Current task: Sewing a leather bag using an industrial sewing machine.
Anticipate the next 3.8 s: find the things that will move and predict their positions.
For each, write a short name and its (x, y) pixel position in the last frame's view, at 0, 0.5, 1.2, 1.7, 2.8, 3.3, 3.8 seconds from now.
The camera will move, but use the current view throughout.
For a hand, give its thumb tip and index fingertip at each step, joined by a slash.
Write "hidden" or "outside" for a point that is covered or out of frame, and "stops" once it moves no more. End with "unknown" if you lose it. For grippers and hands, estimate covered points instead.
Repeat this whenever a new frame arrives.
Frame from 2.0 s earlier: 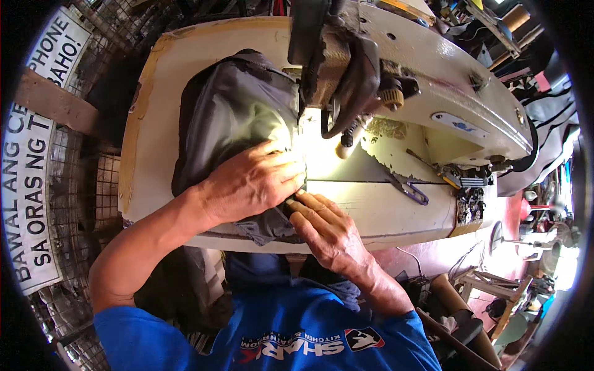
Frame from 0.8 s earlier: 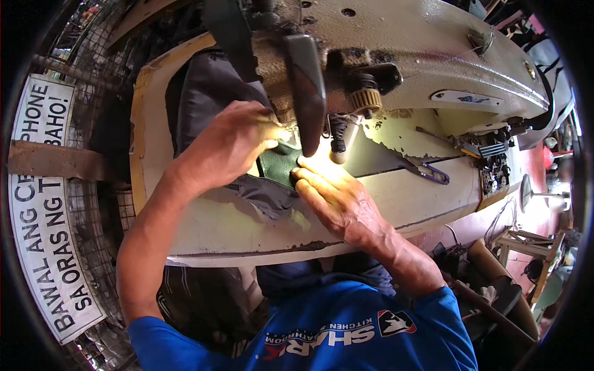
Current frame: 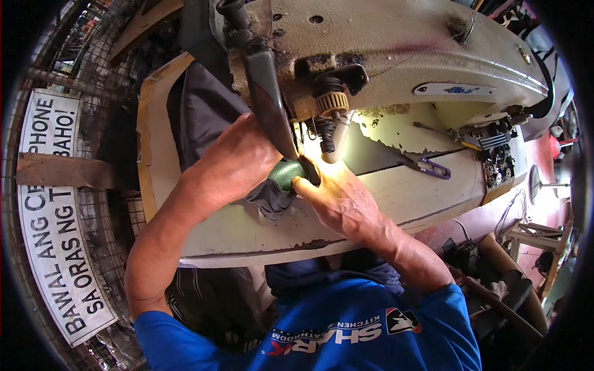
green leather bag with gray lining: (230, 128) (225, 128) (222, 131) (224, 132) (221, 137) stops
left hand: (270, 153)/(283, 145) (265, 163)/(287, 142) (275, 159)/(280, 147) (265, 156)/(273, 148) (274, 160)/(286, 145) (284, 168)/(286, 150) (286, 164)/(286, 145)
right hand: (308, 198)/(299, 183) (311, 196)/(304, 184) (313, 194)/(304, 180) (301, 208)/(294, 192) (302, 209)/(294, 193) (300, 209)/(291, 191) (302, 203)/(288, 181)

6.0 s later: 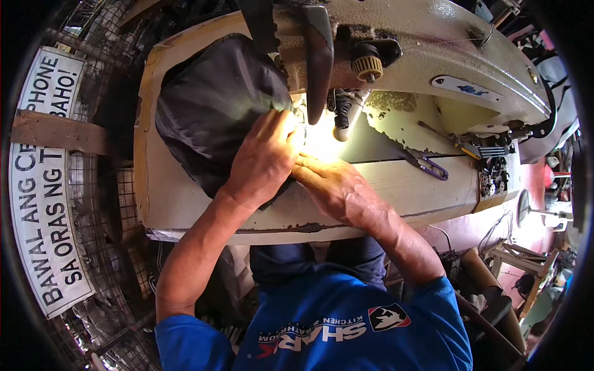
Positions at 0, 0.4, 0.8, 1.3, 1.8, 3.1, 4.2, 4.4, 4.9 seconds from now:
green leather bag with gray lining: (223, 113) (232, 110) (225, 115) (225, 114) (222, 115) (229, 145) (229, 147) (230, 148) (229, 152)
left hand: (291, 149)/(302, 128) (290, 141)/(308, 120) (270, 138)/(274, 128) (267, 115)/(264, 113) (280, 140)/(277, 129) (294, 157)/(301, 139) (301, 151)/(303, 136) (296, 163)/(291, 149) (303, 176)/(301, 173)

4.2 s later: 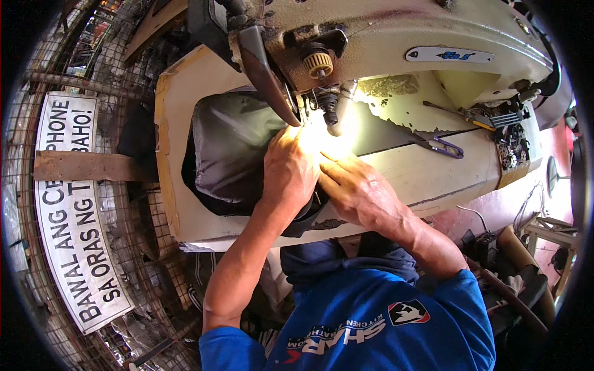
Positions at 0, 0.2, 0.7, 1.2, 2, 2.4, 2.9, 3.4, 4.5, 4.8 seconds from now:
left hand: (313, 150)/(313, 135) (309, 162)/(301, 149) (318, 174)/(316, 171) (320, 175)/(319, 171) (289, 179)/(296, 156) (287, 220)/(292, 202) (300, 219)/(298, 195) (298, 221)/(310, 203) (292, 193)/(289, 169) (297, 190)/(302, 161)
right hand: (331, 194)/(318, 167) (335, 210)/(321, 183) (339, 221)/(327, 198) (339, 220)/(333, 203) (338, 200)/(323, 178) (339, 208)/(326, 188) (331, 220)/(316, 212) (330, 220)/(322, 213) (330, 217)/(327, 196) (331, 215)/(329, 201)

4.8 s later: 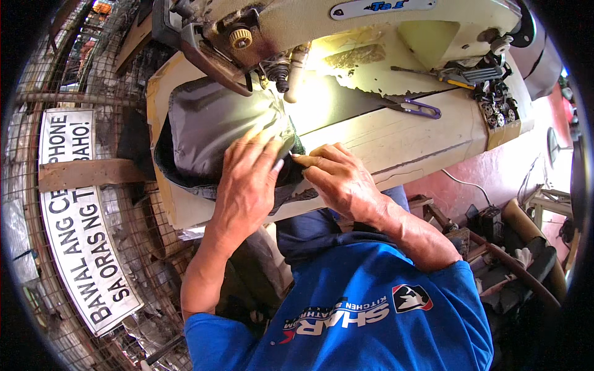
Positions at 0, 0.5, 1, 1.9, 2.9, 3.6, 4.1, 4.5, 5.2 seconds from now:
green leather bag with gray lining: (230, 137) (228, 138) (234, 141) (224, 144) (226, 140) (235, 141) (238, 137) (231, 128) (224, 117)
left hand: (276, 165)/(278, 137) (285, 171)/(293, 145) (265, 151)/(269, 134) (301, 162)/(297, 146) (302, 166)/(294, 157) (302, 172)/(291, 138) (310, 159)/(296, 127) (299, 147)/(287, 114) (279, 138)/(283, 111)
right hand: (314, 188)/(310, 174) (315, 195)/(309, 179) (303, 160)/(300, 149) (320, 199)/(311, 179) (317, 152)/(306, 134) (322, 160)/(301, 134) (330, 152)/(307, 127) (322, 145)/(299, 122) (317, 158)/(297, 139)

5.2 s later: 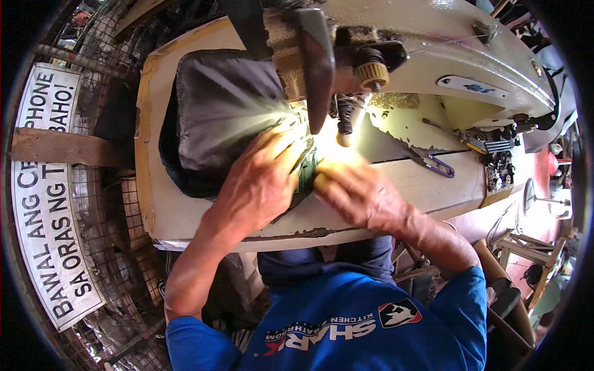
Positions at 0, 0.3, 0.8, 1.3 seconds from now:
left hand: (295, 164)/(306, 136) (287, 164)/(302, 143) (301, 178)/(313, 148) (307, 175)/(314, 145)
right hand: (331, 194)/(317, 171) (322, 205)/(313, 185) (327, 210)/(318, 190) (331, 203)/(317, 178)

